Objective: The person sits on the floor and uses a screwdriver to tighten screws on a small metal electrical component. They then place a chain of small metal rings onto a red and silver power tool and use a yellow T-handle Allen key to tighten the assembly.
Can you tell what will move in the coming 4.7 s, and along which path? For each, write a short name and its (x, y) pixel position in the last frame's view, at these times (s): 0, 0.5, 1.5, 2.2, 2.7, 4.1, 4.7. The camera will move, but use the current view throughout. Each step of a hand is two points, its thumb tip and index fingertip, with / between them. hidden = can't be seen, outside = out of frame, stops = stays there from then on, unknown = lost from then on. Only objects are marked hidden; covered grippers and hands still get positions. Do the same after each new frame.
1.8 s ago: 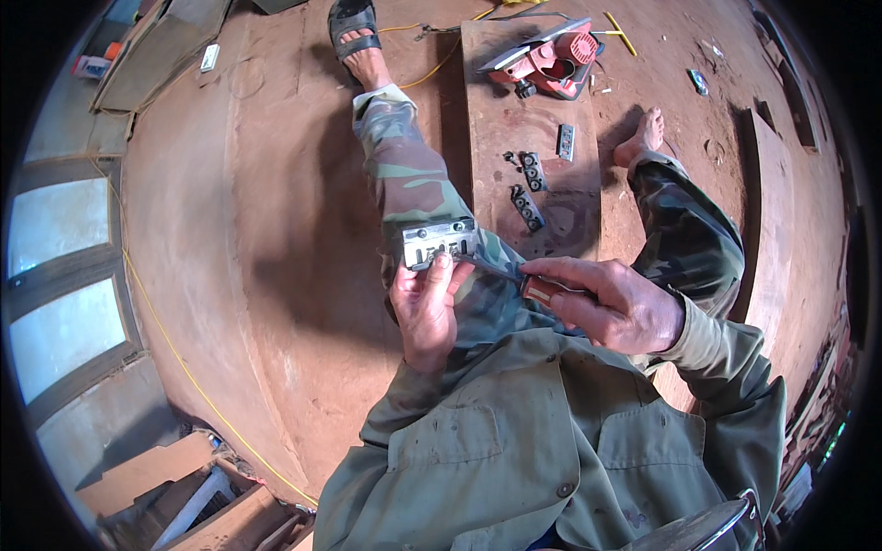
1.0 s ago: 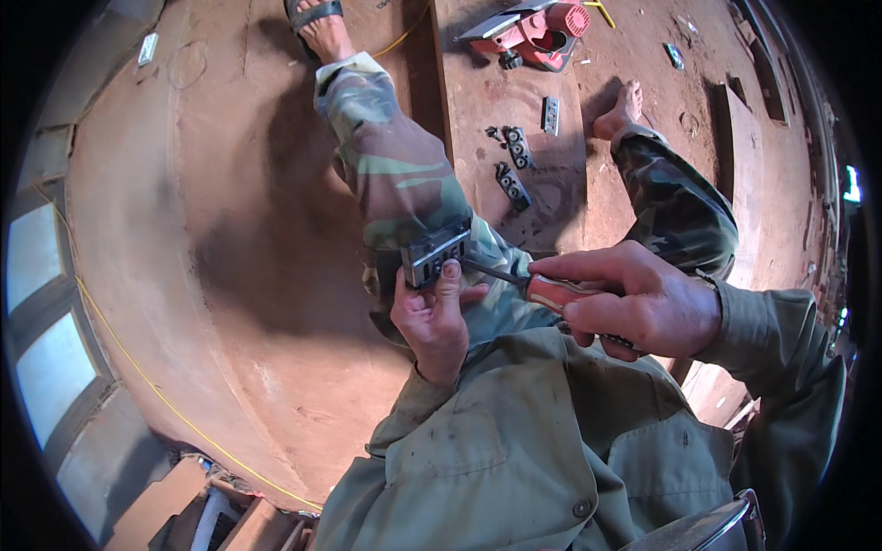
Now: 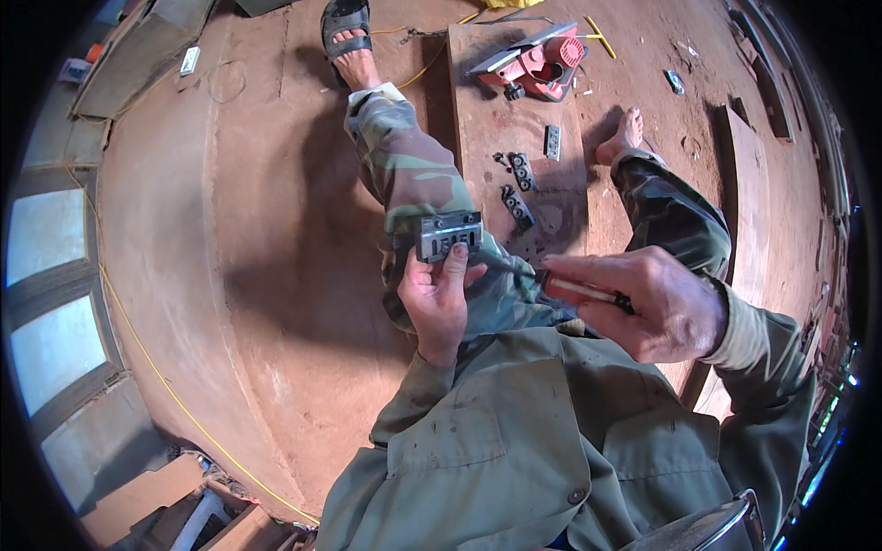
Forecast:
screwdriver with stars-and-stripes handle: (551, 281) (536, 276) (526, 270) (506, 258) (498, 240) (503, 233) (497, 247)
left hand: (458, 246)/(455, 234) (462, 248)/(457, 233) (474, 252)/(466, 237) (474, 246)/(468, 235) (465, 240)/(461, 227) (435, 238)/(442, 229) (439, 240)/(446, 231)
right hand: (591, 304)/(550, 258) (566, 299)/(531, 272) (550, 293)/(526, 267) (563, 289)/(537, 251) (558, 251)/(553, 229) (486, 255)/(472, 196) (498, 255)/(483, 204)

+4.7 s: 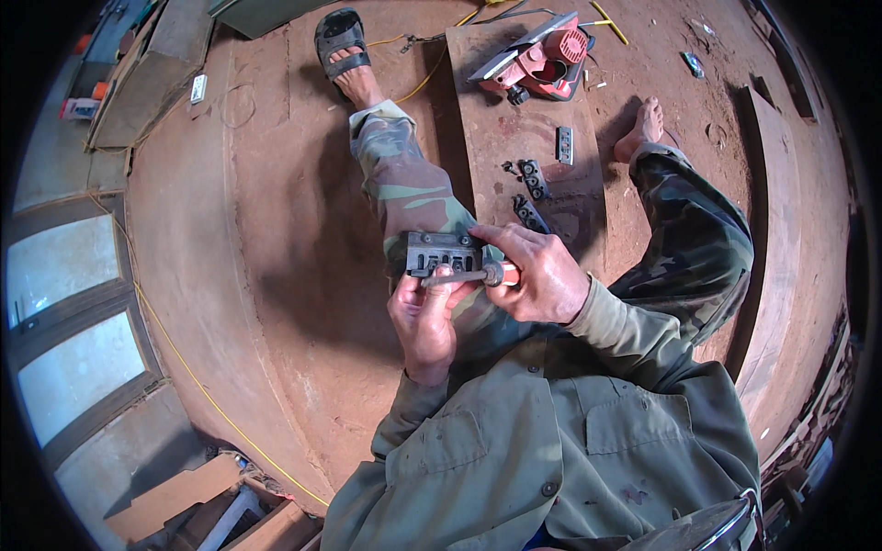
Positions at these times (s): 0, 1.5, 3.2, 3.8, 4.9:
screwdriver with stars-and-stripes handle: (496, 274) (430, 260) (548, 208) (552, 276) (547, 270)
left hand: (438, 269)/(445, 258) (478, 270)/(475, 262) (443, 264)/(451, 261) (448, 266)/(456, 264) (453, 266)/(459, 262)
right hand: (498, 281)/(479, 230) (466, 270)/(474, 242) (572, 270)/(546, 206) (596, 294)/(561, 274) (591, 285)/(561, 263)

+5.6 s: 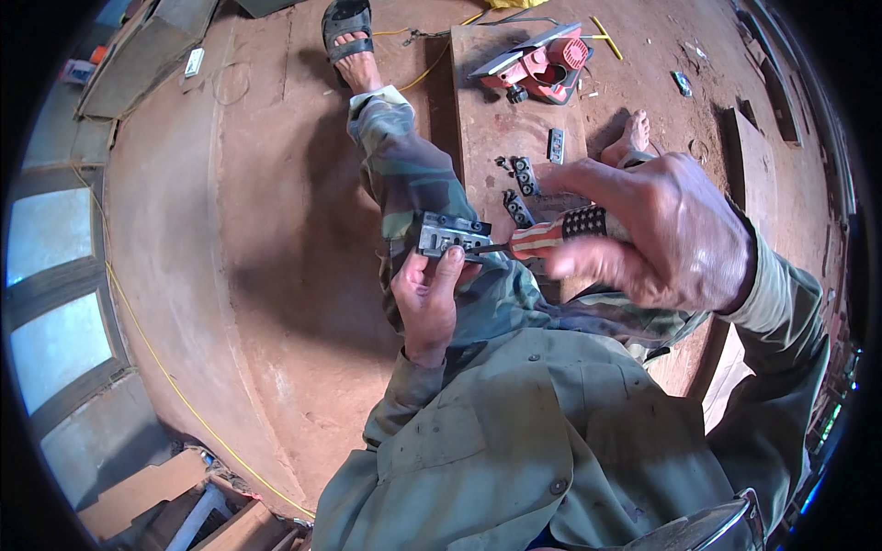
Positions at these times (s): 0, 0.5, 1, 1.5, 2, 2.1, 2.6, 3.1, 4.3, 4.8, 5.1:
screwdriver with stars-and-stripes handle: (531, 242) (523, 243) (517, 257) (543, 247) (536, 249) (535, 249) (520, 244) (516, 248) (519, 254) (523, 260) (553, 251)
slotted silver planer blade assembly: (453, 240) (461, 240) (457, 246) (465, 239) (463, 236) (464, 236) (464, 236) (465, 237) (474, 238) (472, 245) (456, 244)
left hand: (453, 249)/(460, 238) (462, 248)/(467, 239) (459, 253)/(464, 245) (466, 246)/(471, 237) (466, 245)/(469, 237) (466, 246)/(470, 239) (468, 245)/(470, 243) (469, 244)/(472, 241) (479, 251)/(477, 246) (479, 259)/(477, 250) (460, 250)/(463, 241)
right hand: (574, 255)/(566, 190) (585, 267)/(565, 231) (584, 280)/(537, 249) (607, 279)/(563, 245) (590, 279)/(550, 248) (591, 276)/(548, 245) (602, 261)/(534, 206) (566, 262)/(534, 203) (575, 269)/(539, 238) (570, 274)/(539, 249) (605, 276)/(574, 247)

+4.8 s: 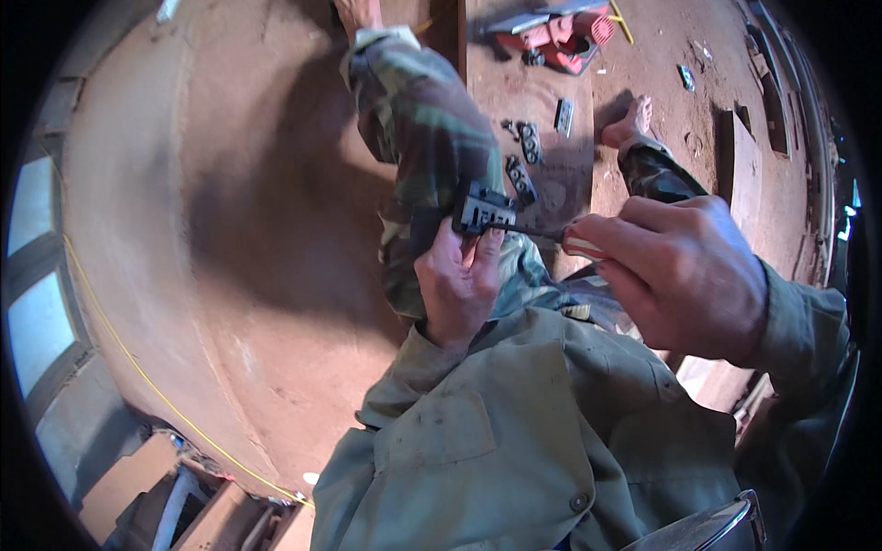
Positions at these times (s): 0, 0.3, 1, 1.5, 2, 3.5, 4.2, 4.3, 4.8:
screwdriver with stars-and-stripes handle: (571, 241) (616, 239) (597, 247) (598, 239) (571, 236) (588, 166) (559, 182) (558, 180) (575, 184)
slotted silver planer blade assembly: (487, 214) (472, 211) (469, 206) (470, 208) (470, 216) (510, 143) (498, 130) (500, 132) (559, 136)
black blade-setting gauge block: (489, 196) (479, 191) (477, 188) (477, 188) (474, 194) (565, 164) (539, 186) (540, 185) (555, 186)
left hand: (495, 229)/(490, 219) (477, 219)/(478, 208) (467, 217)/(473, 206) (474, 215)/(476, 203) (477, 223)/(471, 211) (509, 138)/(505, 131) (491, 127)/(489, 121) (492, 128)/(491, 121) (559, 126)/(541, 104)
right hand: (619, 261)/(592, 232) (651, 268)/(630, 234) (626, 270)/(602, 239) (635, 273)/(610, 238) (626, 271)/(594, 224) (573, 180)/(564, 173) (557, 197)/(566, 186) (558, 191)/(565, 187) (594, 141)/(583, 141)

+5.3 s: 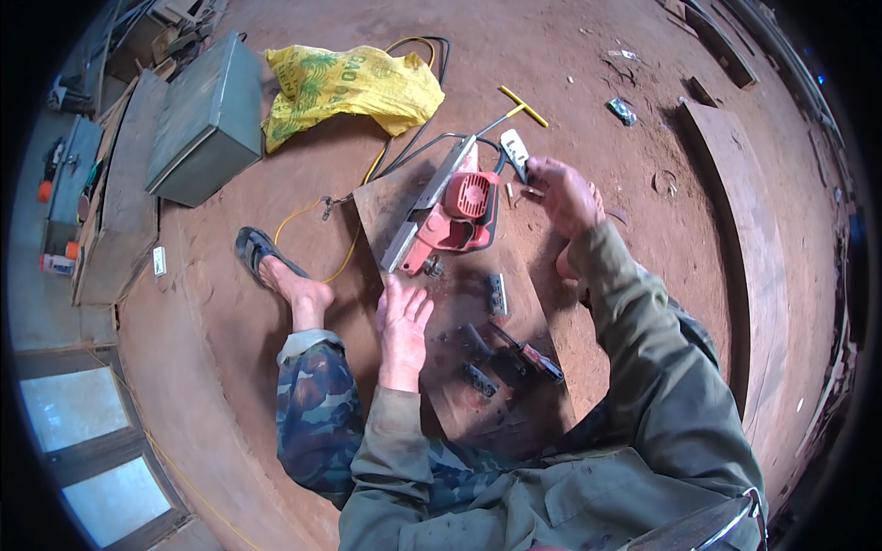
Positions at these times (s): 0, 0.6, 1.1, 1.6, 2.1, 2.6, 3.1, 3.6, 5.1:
slotted silver planer blade assembly: (515, 154) (495, 131) (528, 257) (456, 524) (520, 529) (425, 537) (411, 540) (426, 526) (394, 540)
red and silver electric planer: (446, 209) (452, 222) (324, 367) (355, 513) (380, 541) (394, 535) (380, 540) (388, 523) (391, 518)
left hand: (388, 276)/(399, 277) (390, 260)/(411, 256) (186, 396)/(196, 354) (243, 516)/(254, 488) (282, 530)/(294, 494) (308, 515)/(331, 484) (346, 548)/(312, 494) (383, 541)/(301, 493) (396, 544)/(317, 503)
right hand: (529, 163)/(521, 168) (505, 132)/(499, 131) (547, 278)/(518, 266) (471, 517)/(464, 515) (527, 522)/(519, 521) (442, 532)/(424, 533) (427, 533)/(404, 523) (438, 522)/(425, 504) (433, 541)/(422, 534)

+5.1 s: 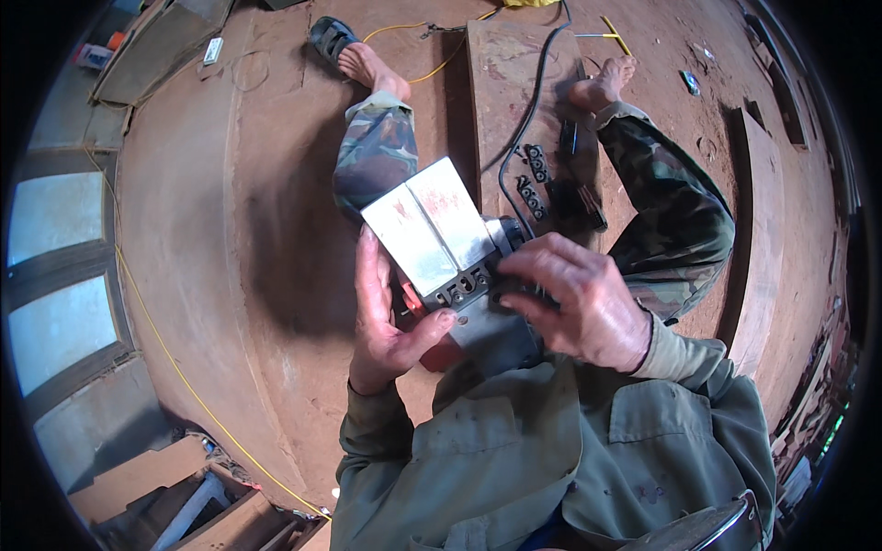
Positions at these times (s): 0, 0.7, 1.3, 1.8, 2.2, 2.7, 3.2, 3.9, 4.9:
slotted silver planer blade assembly: (460, 288) (460, 283) (460, 280) (458, 283) (452, 285) (443, 278) (433, 284) (395, 339) (429, 315)
red and silver electric planer: (452, 269) (455, 266) (454, 264) (450, 267) (444, 269) (432, 269) (423, 274) (399, 317) (422, 304)
left hand: (447, 312)/(368, 219) (444, 306)/(371, 216) (426, 296)/(375, 215) (422, 303)/(374, 218) (421, 304)/(369, 223) (410, 302)/(355, 220) (406, 308)/(347, 226) (371, 350)/(306, 299) (401, 338)/(326, 271)
right hand: (511, 299)/(512, 270) (524, 293)/(501, 261) (519, 290)/(499, 259) (519, 286)/(499, 261) (507, 287)/(492, 266) (495, 292)/(474, 269) (485, 294)/(465, 274) (544, 170)/(544, 165) (546, 161)/(547, 158)

